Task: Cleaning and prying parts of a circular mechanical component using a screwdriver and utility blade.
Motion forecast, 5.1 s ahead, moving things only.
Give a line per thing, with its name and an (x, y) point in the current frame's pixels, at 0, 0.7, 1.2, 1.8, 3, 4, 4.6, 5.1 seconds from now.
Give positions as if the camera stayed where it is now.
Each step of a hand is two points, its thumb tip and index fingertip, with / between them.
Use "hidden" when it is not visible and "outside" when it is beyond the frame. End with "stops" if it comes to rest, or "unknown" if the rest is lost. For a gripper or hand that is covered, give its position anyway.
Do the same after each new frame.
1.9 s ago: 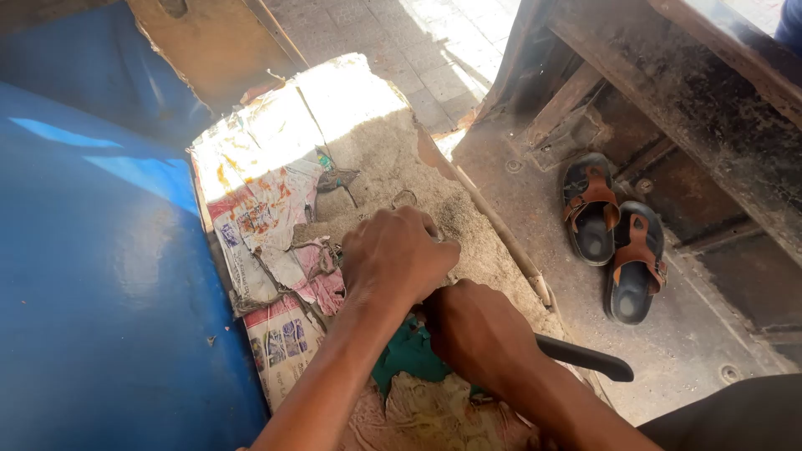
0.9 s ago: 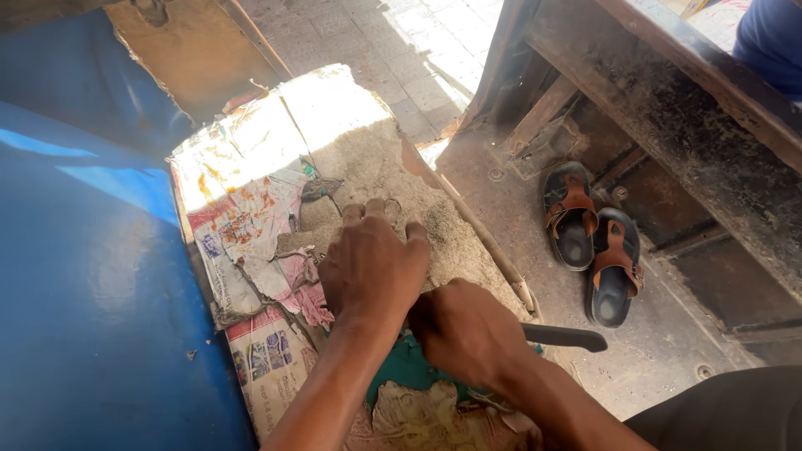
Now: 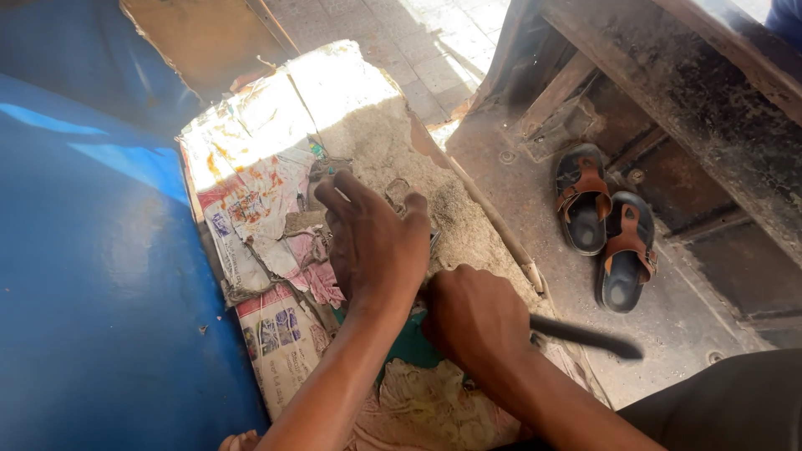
round finned metal component: (420, 278) (416, 273) (410, 275) (403, 283) stops
black-handled knife: (536, 323) (539, 327) (529, 317) (531, 326) (529, 311) (532, 297) stops
left hand: (414, 195)/(344, 176) (416, 195)/(371, 183) (424, 203)/(401, 201) (430, 209)/(395, 201) (430, 204)/(406, 218) (429, 187)/(385, 199) (431, 190)/(393, 203) (433, 190)/(397, 205)
right hand: (443, 314)/(431, 304) (442, 309)/(434, 305) (443, 304)/(450, 302) (421, 303)/(432, 313) (444, 292)/(451, 304) (434, 297)/(430, 299) (445, 292)/(439, 295) (456, 295)/(448, 301)

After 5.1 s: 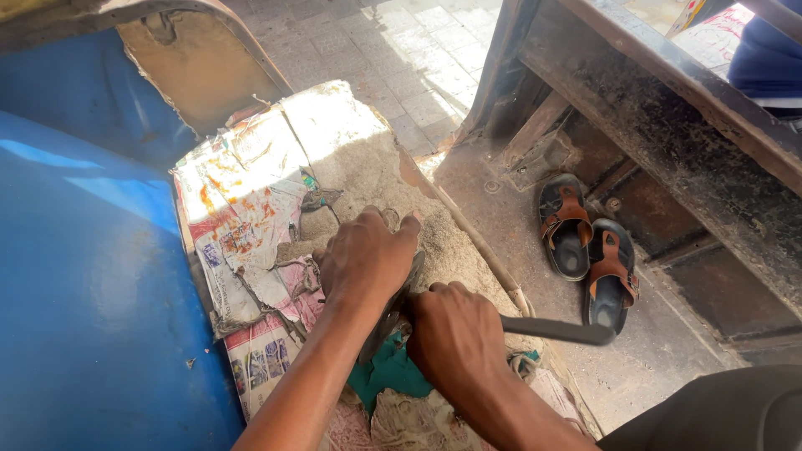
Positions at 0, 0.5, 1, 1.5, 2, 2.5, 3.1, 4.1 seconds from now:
round finned metal component: (392, 307) (395, 306) (397, 308) (398, 313) (399, 316) (380, 309) (359, 301) (374, 310)
black-handled knife: (509, 324) (508, 334) (508, 326) (509, 323) (507, 325) (505, 321) (413, 333) (418, 314)
left hand: (413, 218)/(379, 231) (412, 223)/(375, 231) (414, 226)/(380, 235) (416, 225)/(379, 229) (417, 226)/(389, 242) (454, 253)/(397, 251) (382, 274)/(373, 238) (402, 261)/(386, 253)
right hand: (438, 319)/(430, 325) (418, 331)/(403, 326) (411, 321)/(413, 324) (422, 315)/(430, 331) (414, 324)/(417, 327) (416, 325)/(426, 331) (420, 348)/(431, 362) (457, 342)/(440, 319)

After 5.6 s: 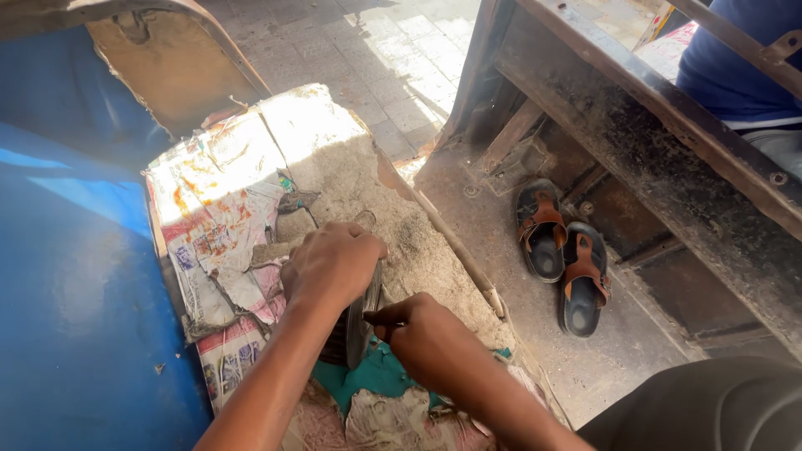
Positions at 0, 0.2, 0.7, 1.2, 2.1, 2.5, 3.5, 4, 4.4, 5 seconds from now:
round finned metal component: (351, 319) (358, 315) (356, 312) (357, 313) (352, 302) (360, 302) (364, 302) (369, 321) (368, 316) (365, 315)
black-handled knife: (386, 323) (387, 319) (387, 314) (385, 321) (382, 315) (455, 359) (471, 360) (472, 364) (499, 368) (497, 323)
left hand: (379, 248)/(374, 253) (376, 247)/(377, 247) (370, 243)/(381, 248) (383, 249)/(383, 248) (365, 220)/(354, 227) (366, 218)/(355, 230) (392, 232)/(379, 233) (394, 249)/(383, 278) (389, 247)/(376, 274) (380, 245)/(371, 273)
right hand: (388, 329)/(369, 322) (411, 336)/(372, 318) (394, 323)/(368, 314) (386, 329)/(368, 326) (380, 315)/(374, 310) (398, 310)/(385, 298) (404, 315)/(389, 299) (410, 331)/(405, 327) (425, 327)/(401, 305) (430, 308)/(394, 289)

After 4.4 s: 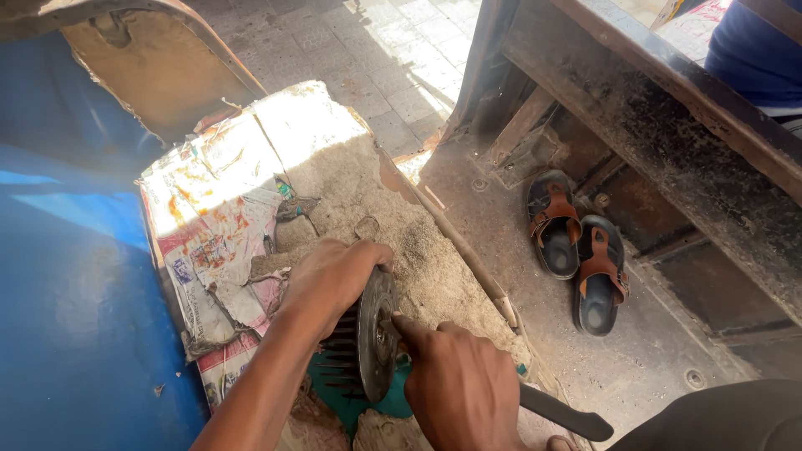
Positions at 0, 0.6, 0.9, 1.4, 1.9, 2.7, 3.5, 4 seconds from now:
black-handled knife: (508, 388) (506, 337) (498, 373) (494, 389) (503, 329) (500, 370) (524, 375) (508, 367)
left hand: (385, 258)/(372, 290) (375, 257)/(367, 287) (373, 255)/(355, 286) (369, 252)/(358, 285) (373, 252)/(358, 287) (376, 256)/(365, 289) (392, 267)/(380, 284) (393, 270)/(379, 271)
right hand: (426, 346)/(400, 321) (431, 323)/(392, 303) (410, 335)/(388, 318) (411, 344)/(391, 334) (417, 317)/(392, 297) (401, 336)/(406, 326) (411, 356)/(413, 362) (410, 347)/(408, 340)

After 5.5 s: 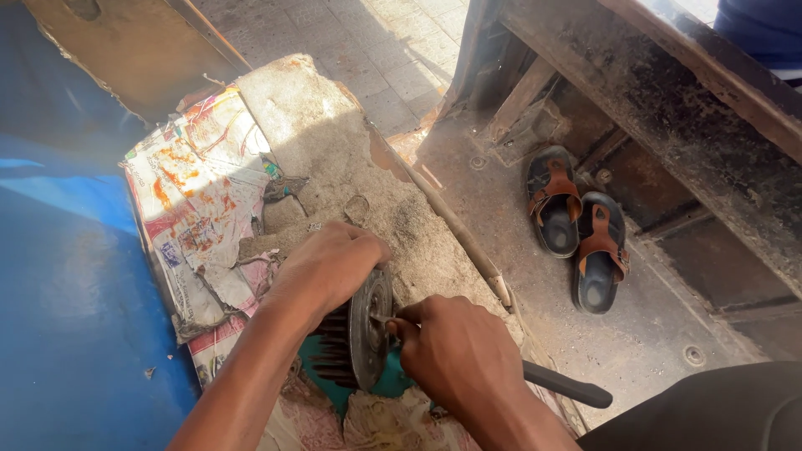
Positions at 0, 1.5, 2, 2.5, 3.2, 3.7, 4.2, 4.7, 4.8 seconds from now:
round finned metal component: (360, 328) (353, 324) (346, 325) (363, 303) (342, 330) (347, 280) (275, 357) (233, 358) (232, 377)
black-handled knife: (504, 365) outside outside (471, 440) (486, 409) (469, 336) (455, 346) (413, 372) (412, 350)
left hand: (383, 254)/(379, 265) (380, 240)/(360, 246) (370, 238)/(358, 246) (363, 225)/(345, 253) (365, 301)/(383, 269) (355, 251)/(366, 217) (331, 305)/(319, 270) (274, 343)/(255, 271) (258, 398)/(259, 291)

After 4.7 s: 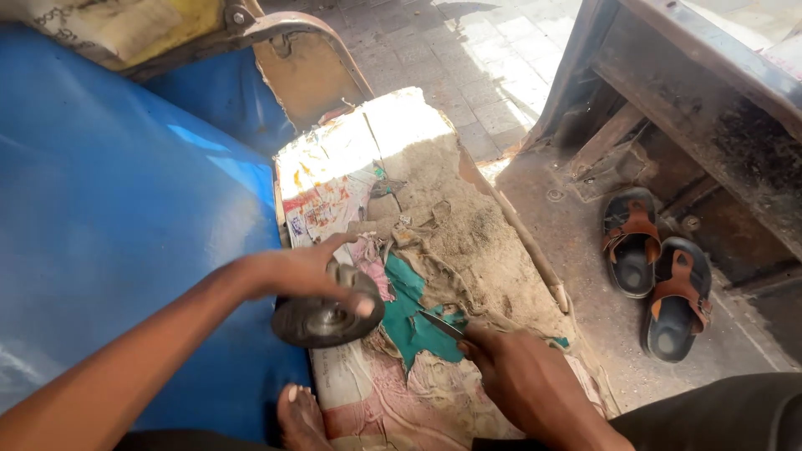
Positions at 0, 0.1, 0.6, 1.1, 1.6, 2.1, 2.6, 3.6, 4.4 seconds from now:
round finned metal component: (328, 308) (328, 320) (374, 300) (361, 296) (373, 306) (382, 310) (387, 314) (394, 306) (404, 304)
black-handled knife: (470, 338) (471, 321) (452, 336) (475, 361) (483, 360) (473, 378) (456, 369) (522, 367) (429, 367)
left hand: (363, 299)/(348, 248) (349, 335)/(352, 262) (371, 270)/(391, 257) (366, 264)/(370, 261) (376, 274)/(351, 265) (390, 279)/(353, 271) (395, 277)/(365, 281) (411, 279)/(392, 230) (416, 280)/(411, 242)
right hand: (465, 343)/(470, 346) (474, 337)/(469, 322) (438, 344)/(452, 346) (419, 334)/(415, 316) (413, 326)/(415, 314) (414, 337)/(416, 337) (423, 349)/(426, 343) (446, 331)/(441, 311) (419, 349)/(416, 366)

